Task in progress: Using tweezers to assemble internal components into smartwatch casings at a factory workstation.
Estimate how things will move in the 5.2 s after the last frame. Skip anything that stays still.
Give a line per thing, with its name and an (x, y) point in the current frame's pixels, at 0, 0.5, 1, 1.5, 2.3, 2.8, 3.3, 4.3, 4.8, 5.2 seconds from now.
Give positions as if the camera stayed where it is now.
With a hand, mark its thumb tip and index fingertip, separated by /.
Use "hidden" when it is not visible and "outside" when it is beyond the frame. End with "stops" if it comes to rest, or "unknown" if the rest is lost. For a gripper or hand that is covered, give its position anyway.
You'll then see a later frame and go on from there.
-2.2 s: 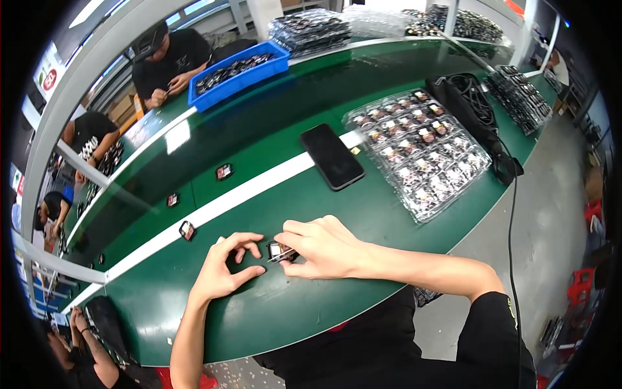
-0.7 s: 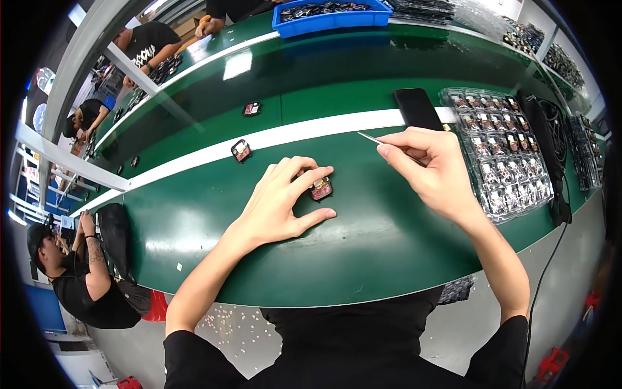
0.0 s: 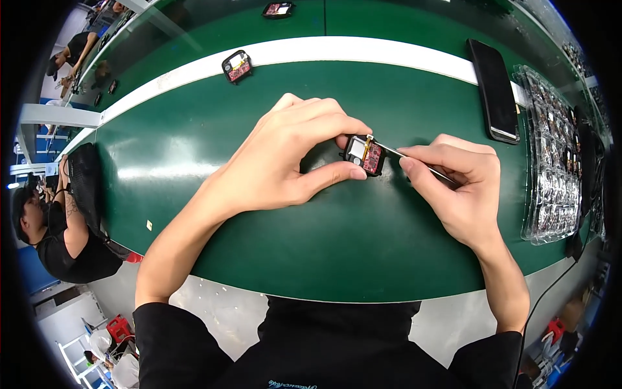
metal tweezers: (408, 159) (403, 156) (405, 160) (401, 159) (400, 163) (401, 166) (401, 156) (583, 193) (584, 200) (520, 152)
black smartwatch casing with red circuit board: (364, 155) (368, 153) (371, 151) (359, 162) (361, 165) (362, 166) (363, 163) (584, 193) hidden hidden
black smartwatch casing with red circuit board: hidden hidden hidden hidden hidden hidden (362, 9) (362, 9) (377, 47) (365, 150)
left hand: (346, 178)/(364, 135) (346, 175)/(367, 133) (350, 171)/(365, 131) (333, 177)/(363, 138) (339, 175)/(363, 147) (338, 181)/(361, 142) (343, 188)/(373, 134) (368, 21)/outside (376, 61)/(390, 28) (365, 189)/(369, 114)
right hand: (409, 164)/(402, 152) (403, 161)/(397, 150) (402, 162)/(399, 144) (403, 163)/(398, 152) (399, 165)/(393, 155) (404, 168)/(398, 157) (385, 173)/(388, 142) (569, 190)/(578, 189) (576, 191)/(580, 198) (520, 165)/(518, 154)

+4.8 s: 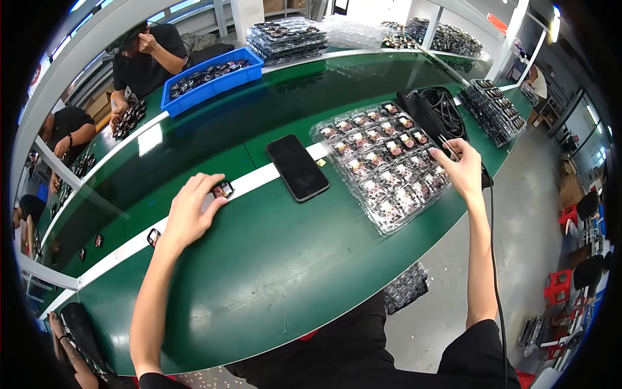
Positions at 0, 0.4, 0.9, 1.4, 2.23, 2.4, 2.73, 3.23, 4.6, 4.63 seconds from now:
metal tweezers: (449, 147) (309, 197) (254, 240) (256, 251) stops
black smartwatch casing with red circuit board: (223, 190) (234, 256) (236, 260) (236, 261) (235, 260) (233, 263) (232, 265) (233, 266) (245, 262) (247, 261)
left hand: (222, 201)/(220, 176) (248, 278)/(225, 237) (241, 278)/(232, 248) (239, 280)/(232, 248) (236, 279)/(228, 251) (232, 282)/(228, 253) (231, 282)/(229, 255) (233, 281)/(231, 258) (236, 281)/(234, 245) (231, 276)/(227, 243)
right hand: (434, 151)/(447, 148) (314, 205)/(310, 199) (255, 245)/(248, 239) (257, 253)/(252, 249) (255, 252)/(245, 246) (255, 254)/(248, 248) (256, 254)/(251, 252) (255, 257)/(249, 253) (254, 273)/(247, 251) (256, 271)/(251, 248)

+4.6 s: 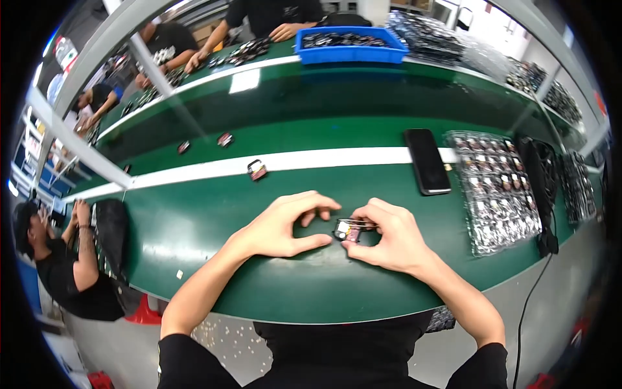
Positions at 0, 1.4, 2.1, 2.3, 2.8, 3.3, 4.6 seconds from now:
metal tweezers: (360, 223) (503, 191) (356, 211) (359, 209) (364, 214) (355, 206) (362, 206)
black smartwatch casing with red circuit board: (225, 140) (334, 226) (323, 223) (322, 216) (329, 205) outside hidden
black smartwatch casing with red circuit board: (258, 170) (258, 170) (258, 170) (258, 170) (258, 170) (258, 170) (310, 214)
left hand: (323, 239)/(336, 206) (328, 239)/(351, 212) (326, 243)/(329, 213) (325, 240)/(330, 210) (333, 222)/(327, 191) outside (322, 236)/(315, 203)
right hand: (352, 243)/(357, 219) (500, 200)/(498, 193) (357, 219)/(352, 210) (355, 214)/(352, 206) (355, 218)/(354, 212) (353, 211)/(352, 206) (358, 211)/(357, 207)

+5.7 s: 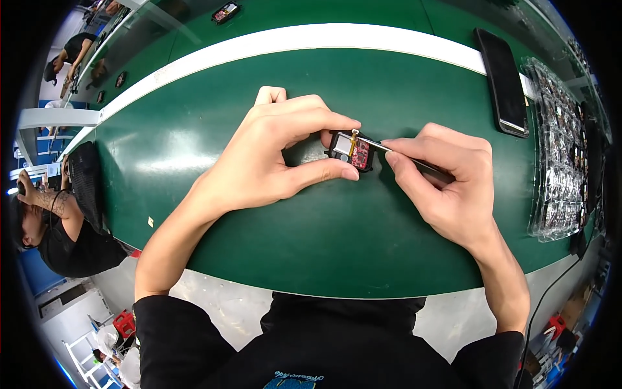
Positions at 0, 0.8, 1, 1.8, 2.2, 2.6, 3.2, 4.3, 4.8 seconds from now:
left hand: (340, 180)/(355, 128) (339, 176)/(348, 128) (331, 178)/(345, 127) (328, 186)/(344, 136) (330, 185)/(345, 138) (330, 184)/(345, 143) stops

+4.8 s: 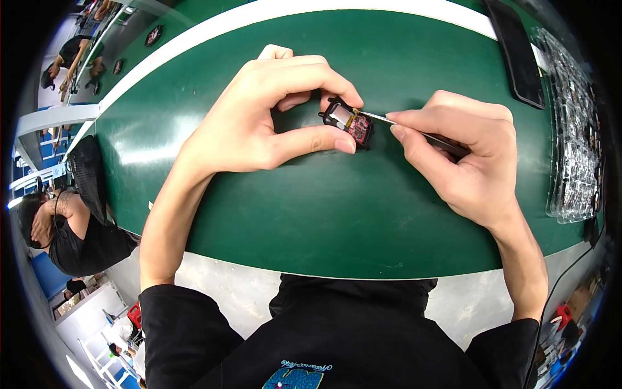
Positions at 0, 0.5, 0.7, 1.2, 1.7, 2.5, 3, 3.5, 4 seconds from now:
metal tweezers: (400, 124) (417, 131) (410, 134) (403, 124) (386, 118) (401, 110) (423, 110) (577, 166) hidden
black smartwatch casing with red circuit board: (348, 124) (350, 128) (349, 127) (356, 121) (355, 121) (360, 119) (413, 123) (566, 150) hidden
black smartwatch casing with red circuit board: hidden hidden hidden hidden hidden outside outside outside (415, 25)
left hand: (336, 157)/(353, 108) (335, 163)/(355, 107) (332, 161)/(352, 105) (342, 156)/(354, 101) (339, 153)/(354, 99) (344, 155)/(369, 95) (340, 97)/(360, 55) outside (415, 40)/(427, 13)
right hand: (406, 132)/(396, 118) (426, 136)/(414, 117) (422, 140)/(409, 121) (413, 131)/(402, 112) (405, 130)/(392, 115) (385, 138)/(391, 100) (412, 148)/(432, 103) (554, 162)/(576, 143) unknown

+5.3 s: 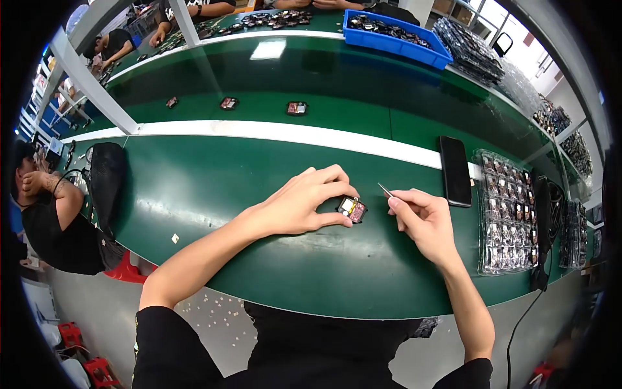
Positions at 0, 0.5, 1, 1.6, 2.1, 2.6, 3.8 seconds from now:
metal tweezers: (391, 195) (377, 217) (377, 214) (375, 213) (375, 216) (375, 217) (366, 215)
left hand: (348, 224)/(357, 197) (339, 230)/(355, 198) (341, 230)/(356, 197) (341, 225)/(352, 196) (334, 230)/(351, 202) (339, 230)/(353, 203) (329, 234)/(358, 192)
right hand: (391, 202)/(385, 198) (376, 218)/(374, 213) (376, 217)/(374, 211) (374, 217)/(373, 205) (376, 218)/(374, 210) (376, 220)/(374, 214) (354, 234)/(363, 208)

